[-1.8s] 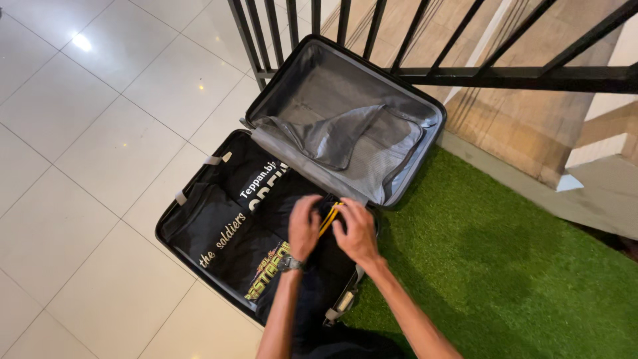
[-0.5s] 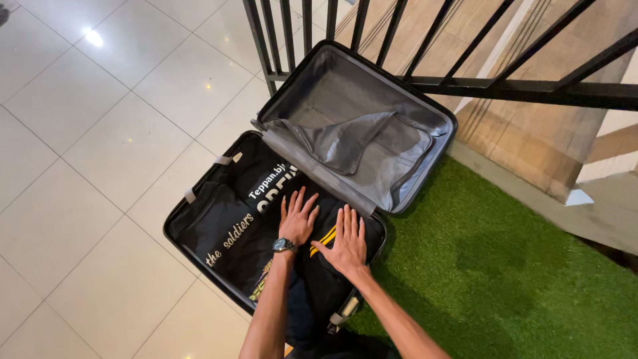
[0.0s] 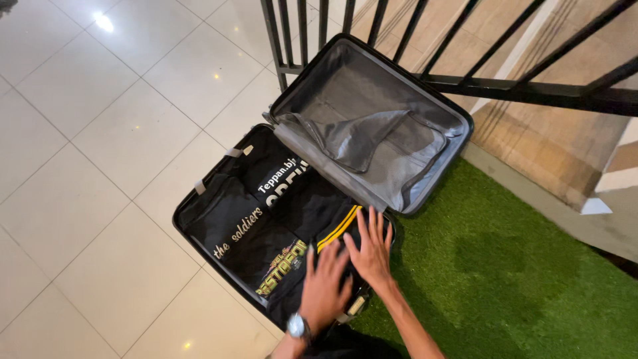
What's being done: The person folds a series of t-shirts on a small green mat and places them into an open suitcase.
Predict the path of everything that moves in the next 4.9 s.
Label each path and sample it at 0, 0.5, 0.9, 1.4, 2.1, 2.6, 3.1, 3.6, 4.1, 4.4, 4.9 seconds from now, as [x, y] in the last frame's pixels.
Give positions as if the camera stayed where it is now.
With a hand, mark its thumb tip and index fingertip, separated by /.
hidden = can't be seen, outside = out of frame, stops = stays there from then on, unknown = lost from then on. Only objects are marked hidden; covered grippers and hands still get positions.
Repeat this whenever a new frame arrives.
open black suitcase with gray lining: [327, 172] [327, 172] [327, 172] [327, 172] [328, 175] [326, 169] [328, 185] stops
left hand: [347, 278]/[342, 251] [359, 301]/[350, 274] [359, 322]/[365, 283] [363, 313]/[372, 284] [245, 275]/[220, 273] [242, 275]/[219, 267] [262, 274]/[225, 270] [355, 301]/[345, 271] [353, 304]/[344, 271] [357, 304]/[352, 281] outside
right hand: [346, 237]/[362, 212] [342, 252]/[358, 231] [365, 215]/[378, 195] [367, 209]/[377, 195] [369, 211]/[378, 196] [370, 209]/[381, 195] [347, 236]/[359, 209] [341, 241]/[349, 217] [341, 252]/[349, 227] [371, 296]/[376, 279] outside

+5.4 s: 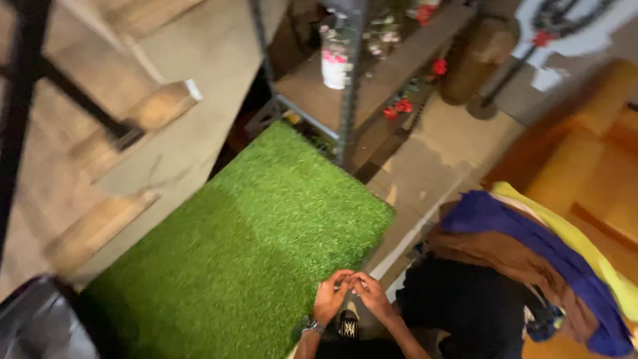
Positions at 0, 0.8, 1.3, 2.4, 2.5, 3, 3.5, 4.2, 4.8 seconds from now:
navy Hyundai Stargazer t-shirt: [498, 309] [498, 309] [542, 350] [420, 262] [399, 256] [305, 275] [282, 308] [276, 294] [279, 296]
left hand: [346, 281]/[350, 272] [478, 300]/[484, 298] [510, 329]/[519, 327] [380, 221]/[386, 216] [348, 219]/[352, 215] [215, 327]/[222, 314] outside [241, 290]/[217, 285] [230, 276]/[224, 283]
right hand: [352, 280]/[348, 278] [533, 357]/[556, 354] outside [466, 316]/[465, 308] [461, 313]/[464, 302] [351, 226]/[328, 208] [257, 268]/[244, 246] [326, 234]/[330, 223] [304, 220]/[303, 213]

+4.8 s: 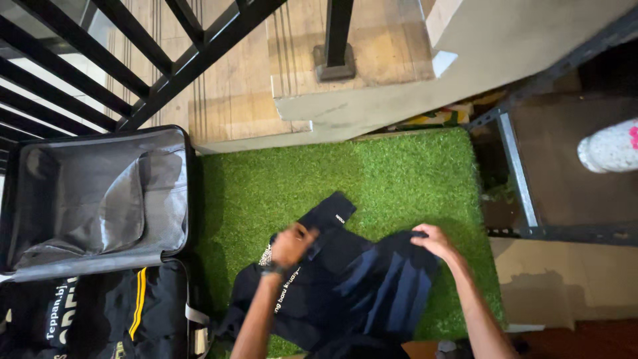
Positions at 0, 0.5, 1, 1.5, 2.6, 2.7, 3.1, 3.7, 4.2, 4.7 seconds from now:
navy Hyundai Stargazer t-shirt: [337, 284] [325, 274] [329, 217] [333, 216] [333, 235] [331, 233] [336, 247] [342, 256] [340, 260] [323, 271]
left hand: [312, 235]/[302, 234] [233, 211]/[233, 207] [212, 171]/[210, 160] [210, 181]/[206, 174] [233, 292]/[242, 292] [238, 291]/[243, 297] [213, 319]/[223, 322] [236, 336]/[236, 340] [234, 350]/[231, 347] [221, 344]/[216, 333]
right hand: [408, 240]/[410, 230] [430, 236]/[436, 230] [437, 140]/[437, 137] [430, 157]/[446, 147] [441, 267]/[440, 267] [434, 276]/[435, 275] [470, 287]/[476, 275] [476, 309]/[480, 300] [471, 325]/[479, 315] [345, 277]/[340, 274]

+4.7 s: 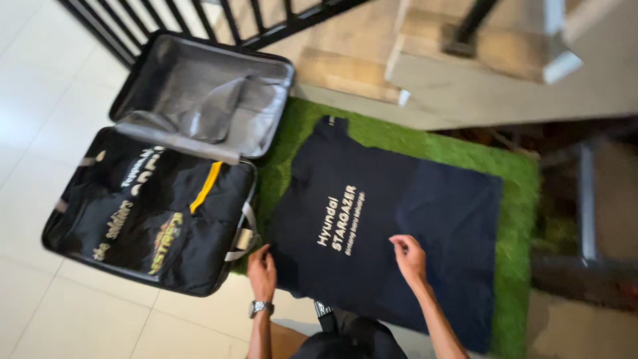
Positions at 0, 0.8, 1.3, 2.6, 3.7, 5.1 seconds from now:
navy Hyundai Stargazer t-shirt: [379, 229] [376, 214] [386, 219] [391, 231] [389, 232] [392, 212]
left hand: [267, 255]/[266, 245] [269, 236]/[265, 238] [267, 259]/[263, 262] [272, 266]/[270, 272] [275, 282]/[262, 274] [303, 185]/[298, 177]
right hand: [396, 241]/[393, 237] [307, 184]/[300, 177] [333, 213]/[331, 208] [488, 331]/[491, 325] [488, 346]/[491, 333] [487, 247]/[490, 247]

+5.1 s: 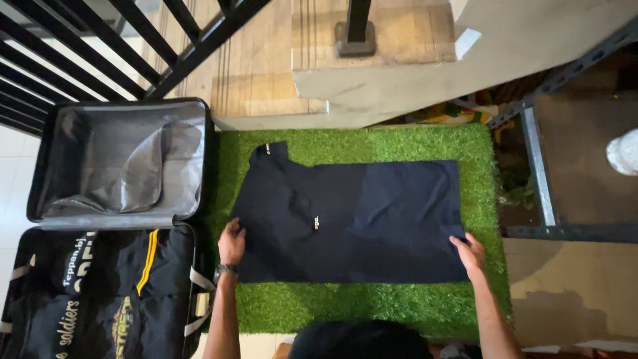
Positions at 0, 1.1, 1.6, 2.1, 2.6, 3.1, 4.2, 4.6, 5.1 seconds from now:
navy Hyundai Stargazer t-shirt: [347, 221] [344, 219] [345, 214] [342, 217] [343, 217] [345, 213] [344, 209] stops
left hand: [247, 224]/[240, 215] [243, 241]/[229, 237] [233, 260]/[224, 254] [241, 217]/[237, 209] [262, 191]/[255, 185] [258, 175]/[253, 168] [315, 210]/[309, 213] [282, 208]/[279, 201] [233, 248]/[222, 251]
right hand: [447, 231]/[452, 228] [444, 246]/[469, 229] [450, 255]/[467, 229] [414, 220]/[417, 212] [304, 213]/[303, 205] [330, 184]/[327, 173] [447, 214]/[452, 208] [449, 225]/[465, 227] [445, 248]/[453, 249]

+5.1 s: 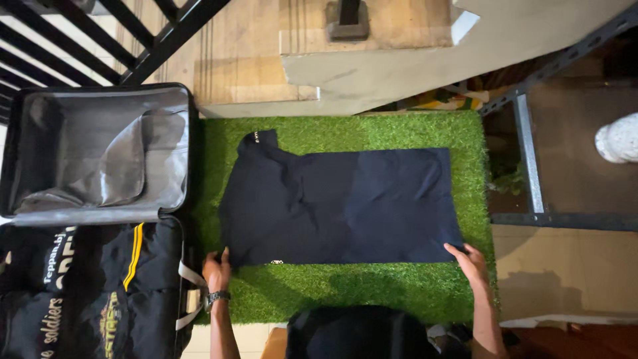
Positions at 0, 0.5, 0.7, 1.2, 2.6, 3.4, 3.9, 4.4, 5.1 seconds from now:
left hand: [227, 245]/[216, 248] [225, 251]/[210, 244] [235, 221]/[224, 210] [259, 182]/[252, 182] [237, 246]/[235, 241] [216, 266]/[210, 257] [214, 268]/[213, 260] [219, 271]/[216, 256] [228, 261]/[220, 252]
right hand: [444, 243]/[452, 244] [447, 240]/[469, 235] [392, 214]/[399, 205] [295, 193]/[304, 185] [291, 245]/[300, 242] [369, 246]/[370, 244] [442, 269]/[438, 253] [449, 266]/[448, 252] [450, 255]/[454, 251]

